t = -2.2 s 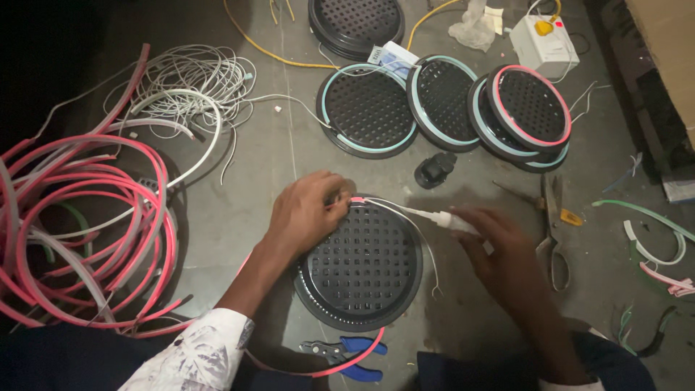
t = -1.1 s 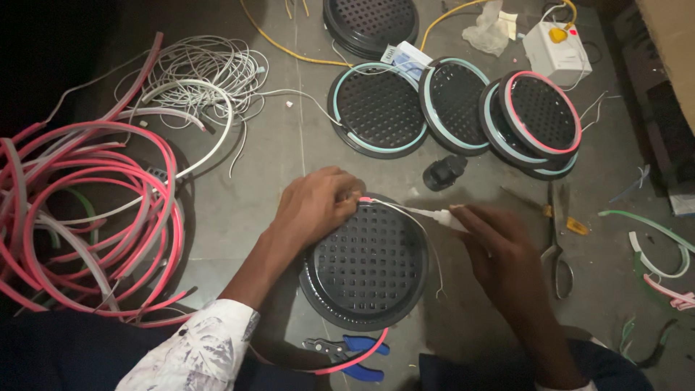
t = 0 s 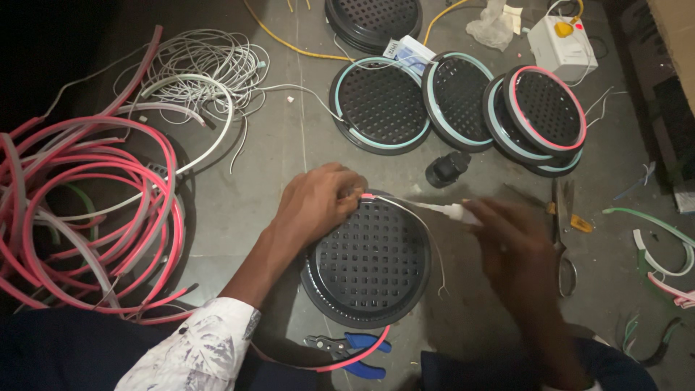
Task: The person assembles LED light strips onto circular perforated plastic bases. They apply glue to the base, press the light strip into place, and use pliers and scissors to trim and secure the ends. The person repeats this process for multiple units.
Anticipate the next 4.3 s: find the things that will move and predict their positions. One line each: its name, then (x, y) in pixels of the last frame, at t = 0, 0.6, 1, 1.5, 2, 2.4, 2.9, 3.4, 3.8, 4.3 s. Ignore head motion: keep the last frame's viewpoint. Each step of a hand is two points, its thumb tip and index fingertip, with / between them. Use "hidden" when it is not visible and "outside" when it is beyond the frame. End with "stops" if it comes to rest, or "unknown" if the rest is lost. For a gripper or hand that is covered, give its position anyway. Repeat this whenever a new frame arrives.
white glue bottle with long nozzle: (465, 215) (471, 213) (473, 212) (486, 206) (508, 211) stops
pink LED strip with white lead: (265, 358) (266, 357) (265, 358) (266, 355) (268, 354) (266, 350) (257, 349) (285, 341) (369, 315) (347, 313)
left hand: (356, 195)/(361, 187) (355, 194)/(362, 187) (353, 194)/(361, 186) (358, 195)/(362, 187) (350, 197)/(365, 189) (340, 199)/(366, 189) stops
right hand: (473, 230)/(468, 201) (468, 225)/(472, 196) (466, 223)/(470, 195) (480, 218)/(487, 193) (504, 214)/(522, 206) (492, 226)/(515, 221) (330, 381)/(317, 362) (403, 381)/(383, 345) (497, 295)/(475, 270) (384, 337)/(367, 313)

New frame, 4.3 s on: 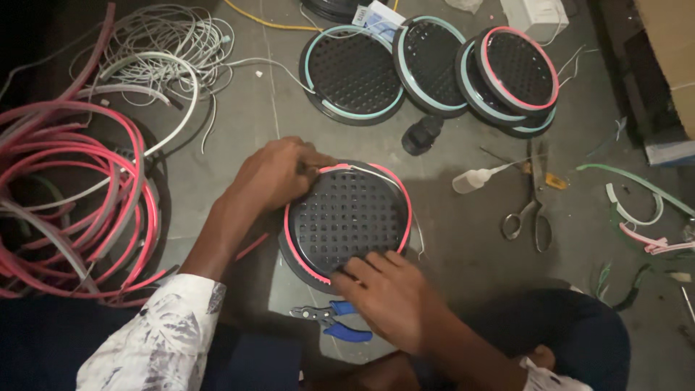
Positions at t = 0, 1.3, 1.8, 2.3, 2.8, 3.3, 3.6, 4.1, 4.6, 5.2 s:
white glue bottle with long nozzle: (471, 180) (471, 180) (471, 180) (471, 180) (464, 175) (474, 149) (416, 173) (393, 172) (386, 171) (440, 178)
pink LED strip with white lead: (324, 281) (343, 273) (344, 276) (339, 280) stops
left hand: (306, 174)/(336, 162) (295, 188)/(285, 172) (303, 176)/(293, 155) (299, 177)/(312, 160) (303, 170)/(314, 163) (303, 173)/(319, 158) (300, 178)/(316, 163) (304, 174)/(317, 165) (305, 170)/(316, 167) (310, 177)/(318, 162)
right hand: (360, 301)/(342, 280) (394, 215)/(397, 190) (396, 218)/(403, 232) (476, 211)/(491, 222) (459, 186)/(465, 174) (468, 172)/(470, 147) (430, 188)/(430, 162) (422, 189)/(411, 163) (420, 187)/(405, 163) (446, 192)/(448, 170)

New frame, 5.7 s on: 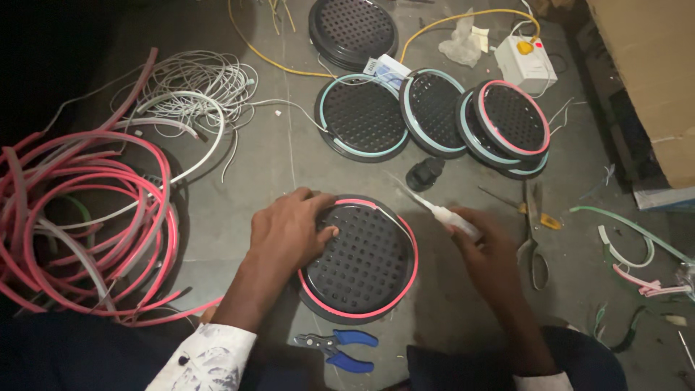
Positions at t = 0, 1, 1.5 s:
white glue bottle with long nozzle: (454, 222) (433, 232) (446, 222)
left hand: (333, 233)/(333, 201) (326, 242)/(308, 219) (334, 206)/(343, 195)
right hand: (452, 230)/(454, 212) (430, 242)/(429, 234) (449, 234)/(451, 208)

